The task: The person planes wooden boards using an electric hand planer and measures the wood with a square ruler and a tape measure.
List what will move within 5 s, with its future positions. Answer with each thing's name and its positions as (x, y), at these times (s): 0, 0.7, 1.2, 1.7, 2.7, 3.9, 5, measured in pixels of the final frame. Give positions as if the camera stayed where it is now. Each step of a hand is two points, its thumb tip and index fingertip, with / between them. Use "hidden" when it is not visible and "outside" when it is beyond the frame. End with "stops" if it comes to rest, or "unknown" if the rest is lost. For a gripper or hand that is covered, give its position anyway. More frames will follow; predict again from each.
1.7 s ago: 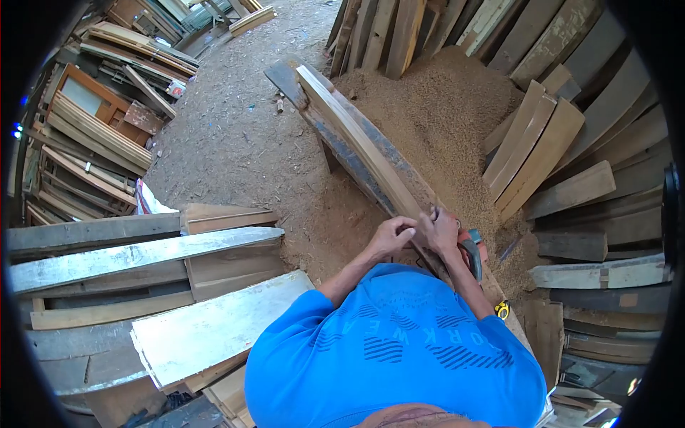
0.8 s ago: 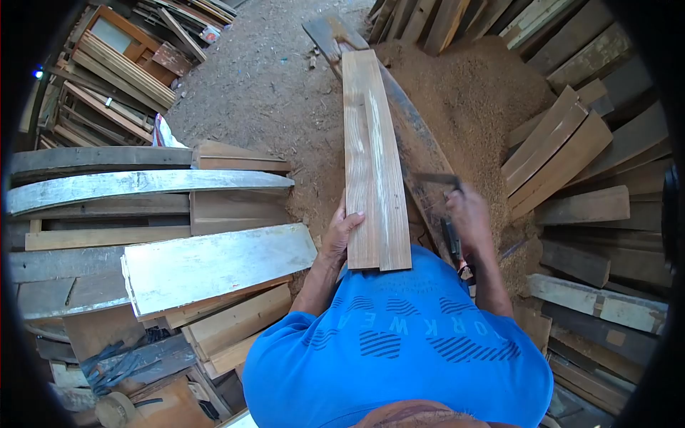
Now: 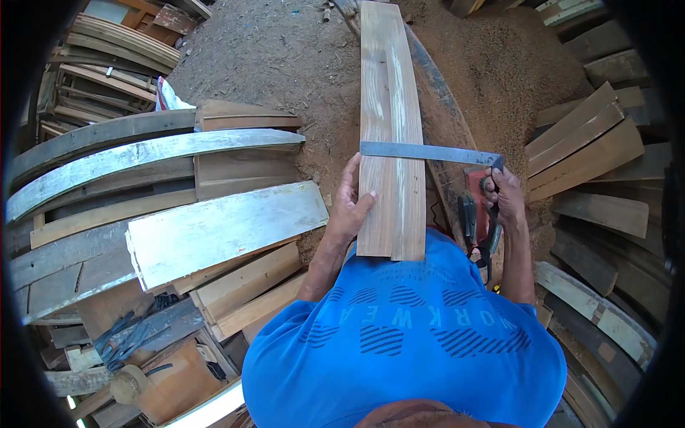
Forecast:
light wooden board: (391, 131) (396, 129) (398, 129) (569, 148) outside (396, 138) (387, 149)
steel try square with black handle: (444, 154) (439, 156) (525, 128) (526, 97) outside (436, 154) (348, 151)
left hand: (374, 194)/(357, 155) (375, 195)/(360, 157) (382, 187)/(385, 179) (537, 181)/(582, 175) (417, 148)/(412, 120) (364, 180)/(395, 169) (375, 225)/(394, 209)
right hand: (495, 167)/(488, 172) (490, 169)/(483, 176) (541, 165)/(533, 169) (490, 191)/(502, 171) outside (421, 168)/(424, 170) (412, 183)/(407, 172)

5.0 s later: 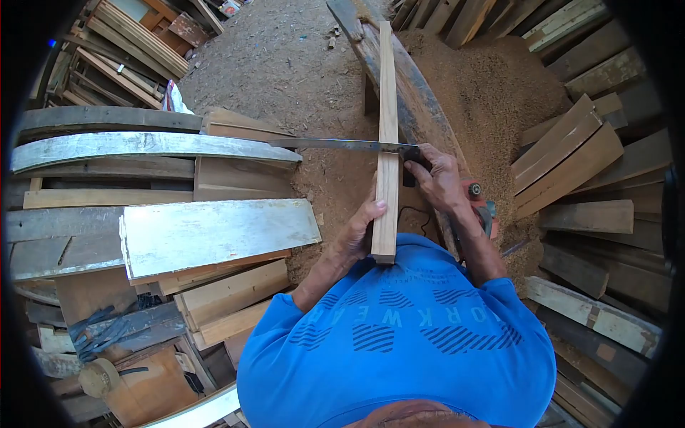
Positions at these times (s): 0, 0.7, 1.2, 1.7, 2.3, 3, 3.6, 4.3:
light wooden board: (389, 139) (391, 137) (393, 137) (388, 126) (435, 84) (454, 106) (448, 87) (410, 138)
steel try square with black handle: (353, 144) (352, 145) (355, 113) (466, 88) (521, 227) (518, 258) (508, 257) (508, 257)
left hand: (377, 203)/(392, 197) (377, 201)/(392, 195) (379, 200)/(394, 195) (345, 154)/(391, 139) (373, 83)/(435, 67) (419, 77)/(451, 63) (388, 89)/(441, 65) (408, 197)/(415, 181)
right hand: (410, 165)/(407, 155) (406, 162)/(405, 153) (405, 127)/(406, 119) (497, 124)/(495, 124) (501, 235)/(506, 240) (488, 284)/(494, 280) (474, 283)/(476, 283) (475, 226)/(487, 214)

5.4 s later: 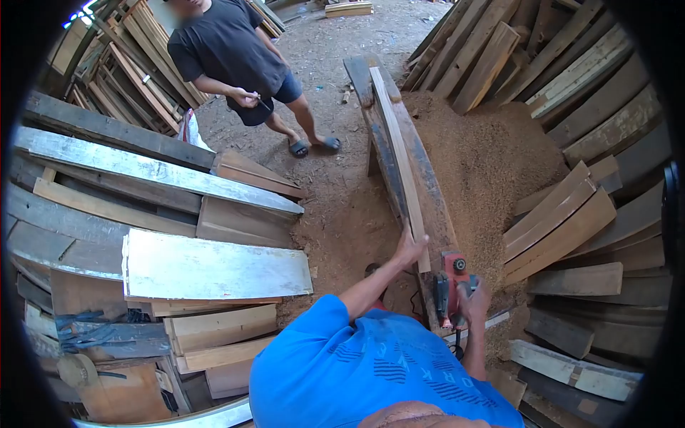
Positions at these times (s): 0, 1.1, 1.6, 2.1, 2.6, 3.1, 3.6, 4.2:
light wooden board: (402, 166) (404, 165) (415, 188) (416, 191) (410, 179) (408, 178) (402, 166) (404, 167)
small thin dark tool: (262, 104) (359, 189) (511, 379) (477, 413) hidden hidden hidden hidden
left hand: (428, 236)/(409, 215) (425, 254)/(416, 237) (423, 247)/(420, 237) (416, 240)/(411, 232) (420, 244)/(421, 242) (419, 254)/(419, 243) (420, 259)/(420, 241) (421, 255)/(421, 247)
right hand: (464, 286)/(476, 278) (362, 194)/(362, 196) (496, 380)/(497, 376) (461, 412)/(465, 414) (463, 319)/(474, 308) (456, 295)/(461, 286) (445, 296)/(447, 293) (441, 297)/(444, 294)

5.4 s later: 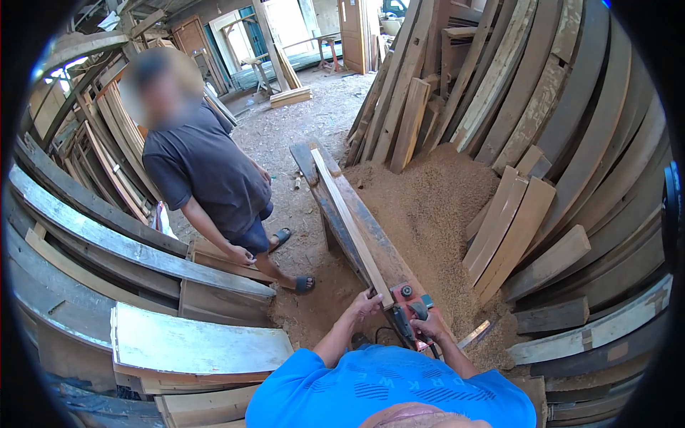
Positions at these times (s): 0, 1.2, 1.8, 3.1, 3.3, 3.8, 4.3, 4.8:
light wooden board: (351, 225) (349, 220) (344, 229) (342, 233) (342, 246) (347, 232) (343, 247) (346, 247)
left hand: (384, 295)/(382, 290) (387, 281)/(380, 281) (376, 296)/(367, 286) (364, 293)/(368, 288) (343, 292)/(361, 287) (325, 257)/(359, 243) (329, 287)/(355, 276) (331, 286)/(363, 272)
right hand: (411, 323)/(414, 320) (411, 325)/(413, 322) (411, 324)/(413, 322) (411, 324)/(414, 322) (411, 324)/(413, 323) (411, 323)/(413, 322) (412, 323)/(414, 320) (416, 327)/(427, 315)

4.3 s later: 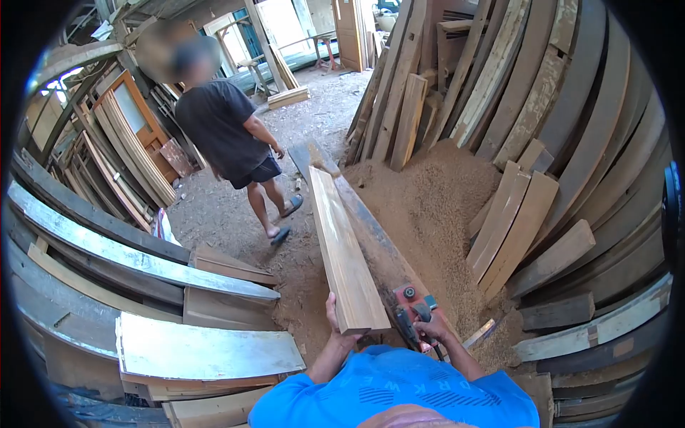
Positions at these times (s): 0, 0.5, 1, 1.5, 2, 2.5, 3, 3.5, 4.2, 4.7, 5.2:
light wooden board: (342, 251) (345, 252) (343, 253) (347, 252) (348, 228) (353, 233) (352, 233) (352, 236) (325, 182) stops
red electric hand planer: (414, 315) (414, 314) (415, 313) (416, 313) (414, 312) (422, 300) (396, 302) (385, 295) (363, 253) (348, 225) (338, 204)
left hand: (329, 293)/(356, 280) (331, 292)/(363, 277) (339, 299)/(360, 291) (366, 314)/(377, 311) (379, 273)/(363, 264) (382, 268)/(358, 259) (391, 324)/(390, 312) (387, 311)/(383, 302) (399, 351)/(405, 345) (373, 325)/(371, 322) (360, 288)/(359, 282)
right hand: (415, 324)/(417, 322) (419, 329)/(430, 316) (419, 329)/(429, 316) (420, 329)/(426, 318) (415, 325)/(416, 314) (420, 311)/(423, 309) (403, 307)/(404, 317) (387, 304)/(392, 307) (362, 253)/(367, 260) (345, 220)/(352, 232) (334, 196)/(341, 210)

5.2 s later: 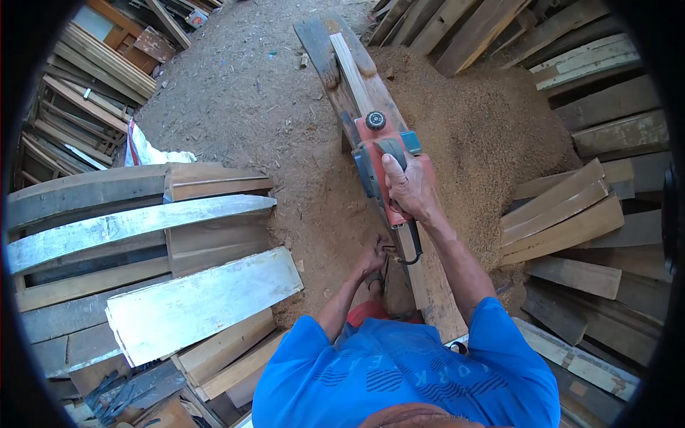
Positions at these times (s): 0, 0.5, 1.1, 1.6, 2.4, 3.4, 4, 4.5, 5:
light wooden board: (366, 107) (386, 176) (366, 134) (351, 103) (387, 172) outside outside outside outside
steel try square with black handle: (491, 324) (491, 324) (491, 324) (491, 324) (491, 324) (491, 324) (481, 322) (485, 331) (523, 292)
red electric hand planer: (387, 163) (341, 68) (317, 39) (317, 28) (466, 263) (475, 368) (468, 379) stops
left hand: (384, 250)/(384, 240) (372, 160)/(361, 153) (367, 162)/(353, 156) (368, 162)/(354, 156) (372, 169)/(358, 163) (397, 335)/(406, 302) (416, 322)/(466, 306) (405, 335)/(451, 326) (395, 339)/(436, 299)
right hand: (386, 156)/(388, 166) (364, 102)/(367, 110) (346, 50)/(344, 58) (331, 18)/(334, 32) (477, 242)/(472, 248) (454, 301)/(448, 305) (451, 341)/(456, 338) (454, 343)/(460, 338) (528, 325)/(528, 325)

